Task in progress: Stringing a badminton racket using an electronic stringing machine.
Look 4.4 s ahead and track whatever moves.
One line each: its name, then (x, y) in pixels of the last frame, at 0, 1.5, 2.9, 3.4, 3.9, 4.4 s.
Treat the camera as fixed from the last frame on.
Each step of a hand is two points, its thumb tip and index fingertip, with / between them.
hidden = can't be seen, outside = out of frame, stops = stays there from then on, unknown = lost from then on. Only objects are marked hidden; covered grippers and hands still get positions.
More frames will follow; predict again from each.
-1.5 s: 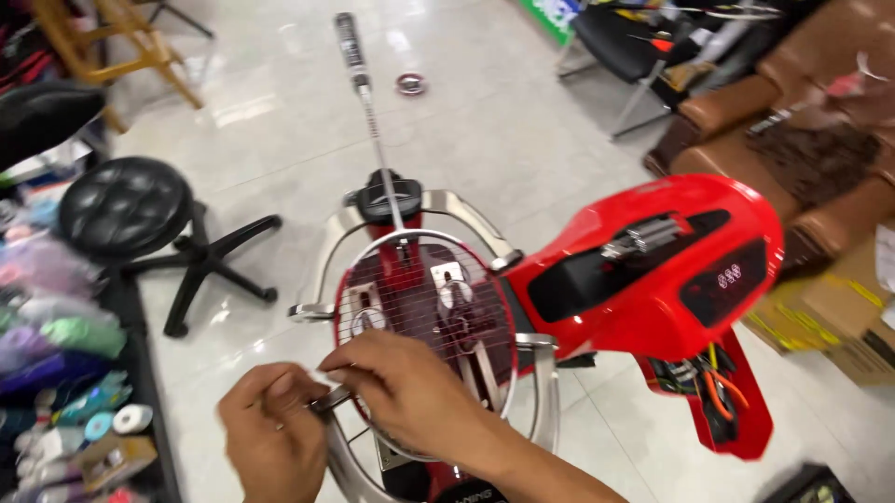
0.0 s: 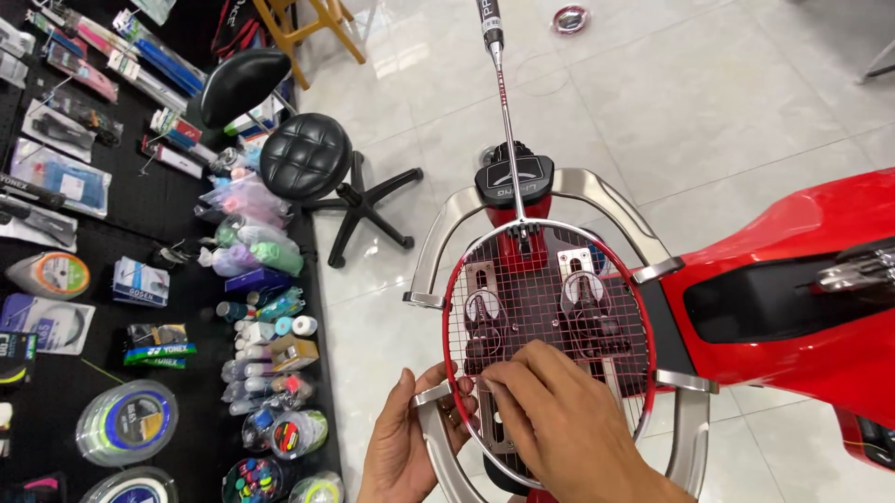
left hand: (404, 370)/(454, 364) (419, 358)/(468, 354) (410, 353)/(464, 351) stops
right hand: (495, 397)/(492, 375) (496, 389)/(497, 379) (487, 387)/(490, 376) (485, 387)/(489, 376) (485, 386)/(488, 376) (475, 387)/(481, 378)

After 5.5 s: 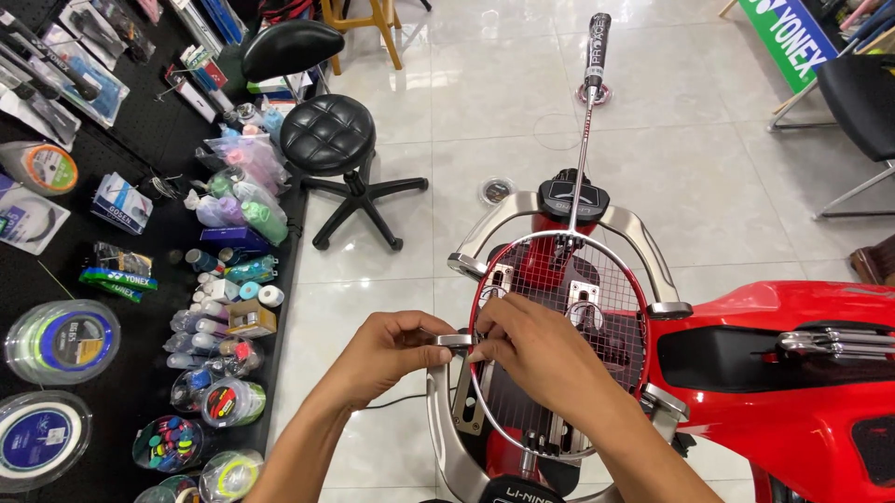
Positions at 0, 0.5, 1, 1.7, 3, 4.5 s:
red and white badminton racket: (564, 302) (558, 296) (560, 301) (555, 299) (545, 300) (536, 284)
racket mounting turntable with silver arms: (554, 358) (548, 351) (549, 356) (548, 357) (537, 358) (534, 341)
thin red racket string: (468, 342) (445, 328) (421, 311) (432, 326) (459, 349) (438, 408)
left hand: (447, 357)/(454, 340) (426, 322)/(436, 325) (383, 262)/(388, 268) (421, 309)/(433, 305) (445, 344)/(458, 343) (405, 438)/(419, 428)
right hand: (479, 351)/(488, 333) (491, 356)/(491, 334) (503, 403)/(502, 368) (518, 391)/(515, 361) (477, 404)/(482, 372) (548, 439)/(543, 414)

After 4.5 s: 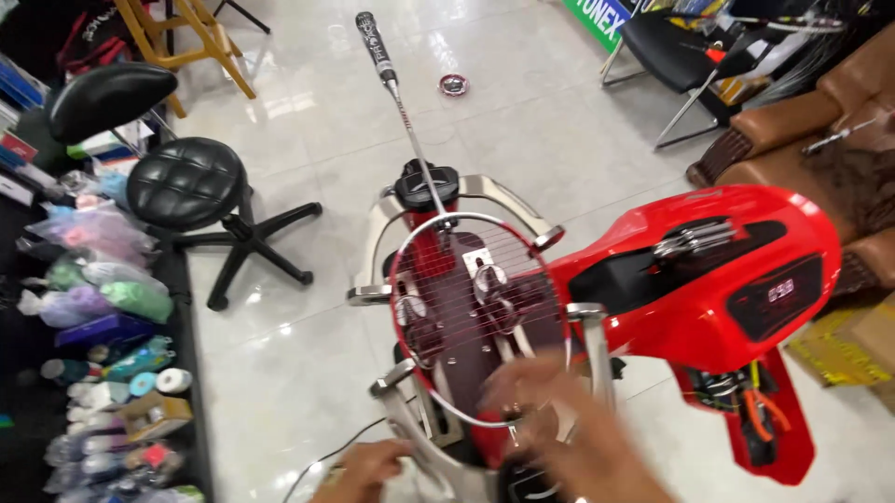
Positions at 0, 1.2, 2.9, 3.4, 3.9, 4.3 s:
red and white badminton racket: (467, 282) (520, 304) hidden hidden (475, 286) (514, 293)
racket mounting turntable with silver arms: (481, 335) (529, 358) hidden hidden (492, 336) (538, 343)
thin red racket string: (413, 433) (568, 369) (656, 302) (640, 300) (590, 285) (608, 280)
left hand: (388, 476)/(400, 461) (407, 408)/(397, 391) unknown
right hand: (521, 422)/(510, 401) (608, 369)/(591, 369) (799, 230)/(803, 232) (766, 229)/(765, 233) (751, 237)/(743, 244) (741, 236)/(738, 244)

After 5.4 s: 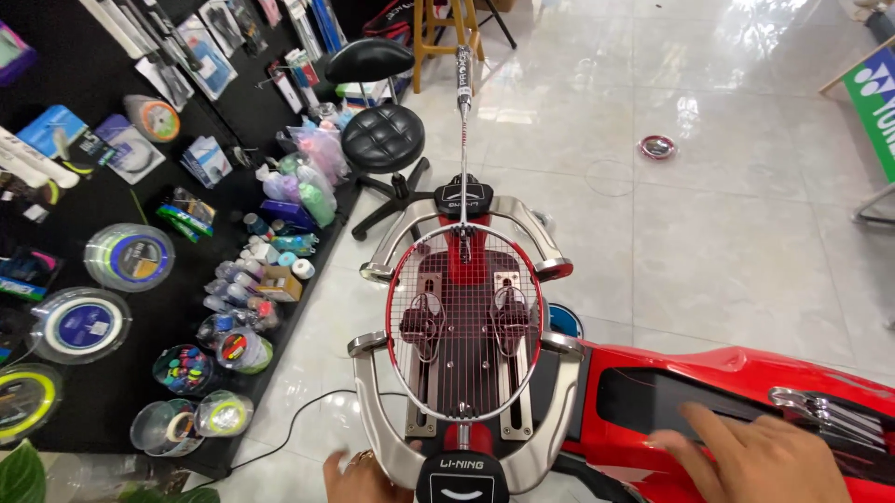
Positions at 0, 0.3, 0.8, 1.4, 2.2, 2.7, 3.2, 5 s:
swivel string clamp: (510, 316) (510, 316) (515, 312) (523, 316) (519, 331) (518, 334) (520, 337) hidden
left hand: (409, 469)/(402, 448) (462, 399)/(462, 381) (519, 359)/(513, 327) (528, 362)/(519, 332) (515, 370)/(519, 349) (518, 374)/(523, 355) (521, 376)/(522, 355) (452, 378)/(464, 364)
right hand: (662, 448)/(701, 420) (568, 424)/(569, 393) (512, 357)/(551, 314) (519, 359)/(552, 314) (513, 368)/(547, 319) (509, 371)/(542, 324) (515, 374)/(533, 333) outside

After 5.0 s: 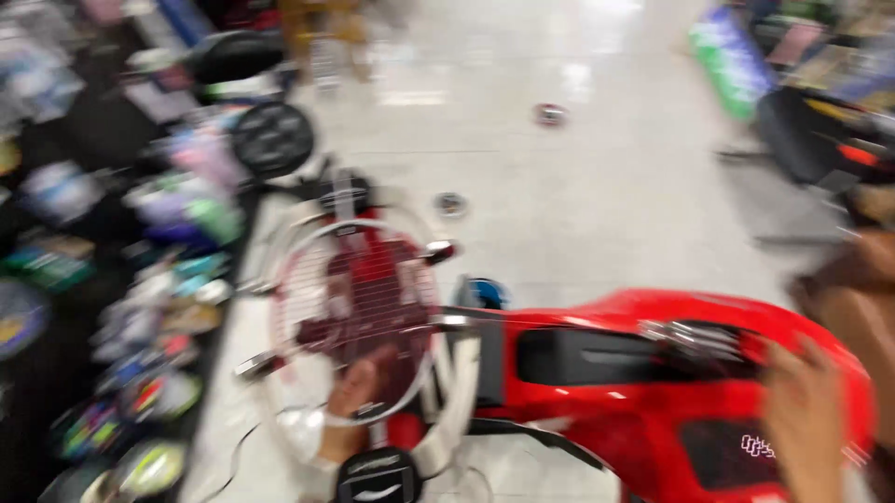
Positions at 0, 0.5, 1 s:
red and white badminton racket: (352, 286) (370, 279) (381, 282)
racket mounting turntable with silver arms: (362, 338) (380, 333) (395, 335)
left hand: (367, 370)/(381, 354) (297, 430)/(328, 409) (311, 426)/(354, 408)

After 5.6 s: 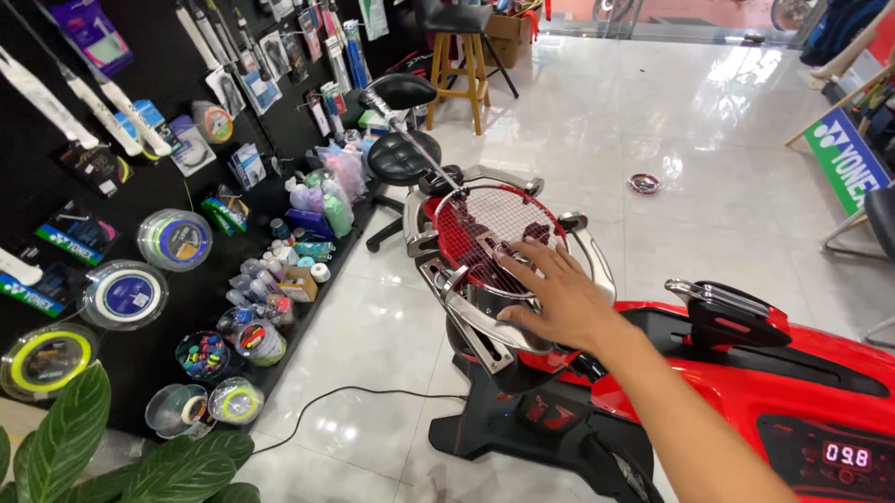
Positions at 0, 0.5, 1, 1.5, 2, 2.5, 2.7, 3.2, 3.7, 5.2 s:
red and white badminton racket: (487, 226) (480, 221) (480, 221) (480, 221) (478, 222) (470, 218) (472, 218) (472, 216) (479, 216) (497, 212)
thin red racket string: (501, 286) (507, 414) (499, 373) (492, 354) (482, 310) (476, 306) (473, 303) (465, 297) (467, 292) (477, 281)
right hand: (502, 312)/(506, 257) (522, 449)/(499, 469) (537, 379)/(512, 388) (511, 376)/(503, 369) (521, 303)/(498, 295) (505, 302)/(483, 290) (503, 303)/(479, 289) (493, 305)/(473, 288) (489, 306)/(473, 287) (486, 312)/(477, 294)

